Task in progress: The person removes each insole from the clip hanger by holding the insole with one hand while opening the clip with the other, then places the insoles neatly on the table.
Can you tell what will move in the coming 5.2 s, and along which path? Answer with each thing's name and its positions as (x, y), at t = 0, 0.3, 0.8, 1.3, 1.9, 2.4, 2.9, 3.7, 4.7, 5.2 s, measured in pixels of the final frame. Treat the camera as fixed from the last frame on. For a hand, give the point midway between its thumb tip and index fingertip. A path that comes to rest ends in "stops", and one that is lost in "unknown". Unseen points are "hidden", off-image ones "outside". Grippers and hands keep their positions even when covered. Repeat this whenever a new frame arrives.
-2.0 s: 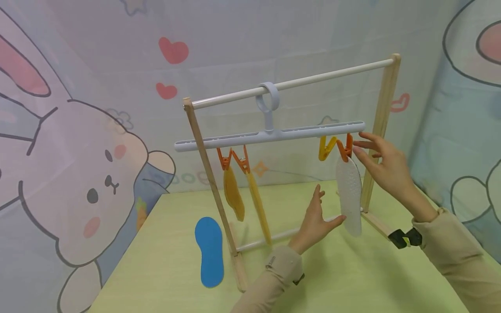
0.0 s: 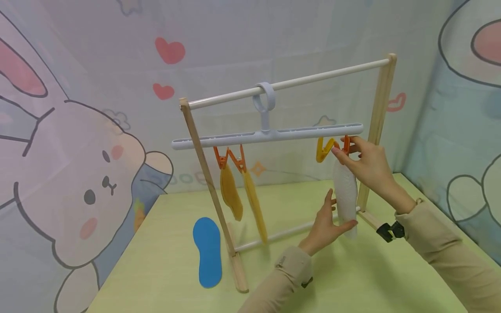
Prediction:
black and white insole: (345, 194) (346, 195) (345, 196) (345, 198) (346, 198) (346, 199) (345, 200) (341, 204) (337, 216) (330, 222)
orange clip: (344, 147) (345, 146) (345, 147) (345, 147) (346, 148) (347, 149) (347, 149) (348, 145) (353, 143) (356, 143)
left hand: (336, 201) (337, 203) (338, 203) (337, 203) (337, 204) (337, 206) (336, 208) (335, 208) (334, 218) (328, 223)
right hand: (329, 148) (331, 149) (331, 152) (331, 150) (333, 152) (333, 154) (334, 154) (334, 151) (337, 146) (342, 145)

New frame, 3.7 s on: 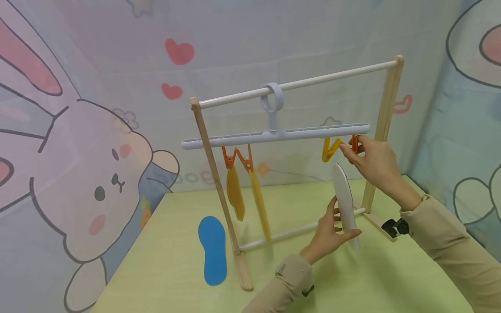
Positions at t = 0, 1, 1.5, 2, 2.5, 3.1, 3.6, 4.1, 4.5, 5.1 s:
black and white insole: (345, 204) (342, 215) (335, 221) (325, 221) (317, 222) (304, 222) (293, 219) (276, 214) (261, 209) (236, 203)
orange clip: (354, 145) (359, 143) (362, 143) (363, 143) (367, 148) stops
left hand: (340, 208) (339, 218) (333, 223) (327, 224) (321, 227) (310, 226) (300, 223) (283, 218) (265, 215) (243, 208)
right hand: (340, 151) (342, 146) (347, 145) (357, 147) (362, 151) (371, 158) (374, 162) (373, 163) stops

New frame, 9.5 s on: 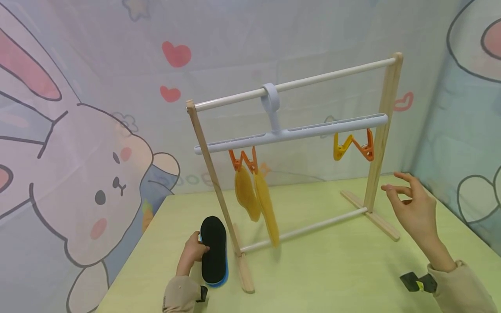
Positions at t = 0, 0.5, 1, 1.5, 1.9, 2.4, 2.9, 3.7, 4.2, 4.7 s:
left hand: (206, 235) (204, 226) (204, 217) (203, 207) (199, 200) (206, 198) (231, 196) (253, 193) (255, 192) (256, 196)
right hand: (380, 179) (377, 179) (377, 180) (373, 180) (371, 181) (357, 186) (340, 188) (321, 190) (311, 186) (298, 178)

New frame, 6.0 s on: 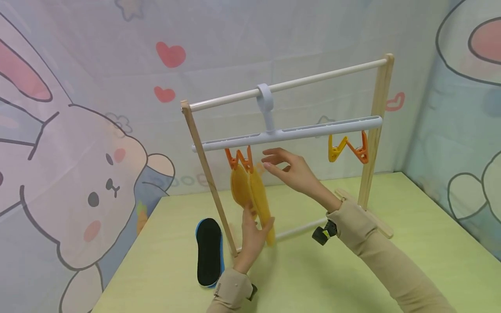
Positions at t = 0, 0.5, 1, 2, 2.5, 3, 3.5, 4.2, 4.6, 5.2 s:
yellow insole: (261, 204) (261, 203) (263, 203) (269, 207) (271, 208) (273, 211) (287, 220) (284, 220) (280, 219) (275, 216)
left hand: (260, 204) (266, 208) (269, 212) (273, 216) (273, 219) (275, 220) (280, 224) (277, 220) (274, 219) (271, 219)
right hand: (261, 159) (254, 156) (247, 155) (242, 159) (245, 161) (248, 162) stops

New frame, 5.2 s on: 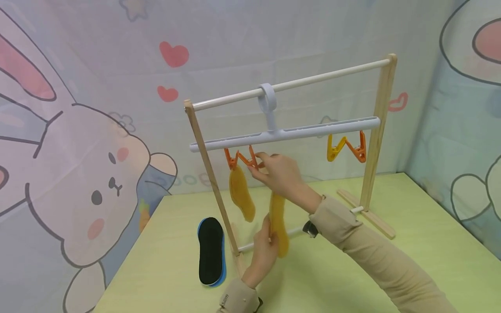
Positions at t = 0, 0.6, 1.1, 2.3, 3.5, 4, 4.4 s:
yellow insole: (277, 216) (278, 215) (276, 213) (262, 205) (205, 193) (189, 193) (182, 193)
left hand: (273, 218) (273, 217) (272, 218) (261, 215) (213, 205) (199, 205) (192, 206)
right hand: (251, 163) (262, 162) (278, 169) (304, 181) (315, 186) stops

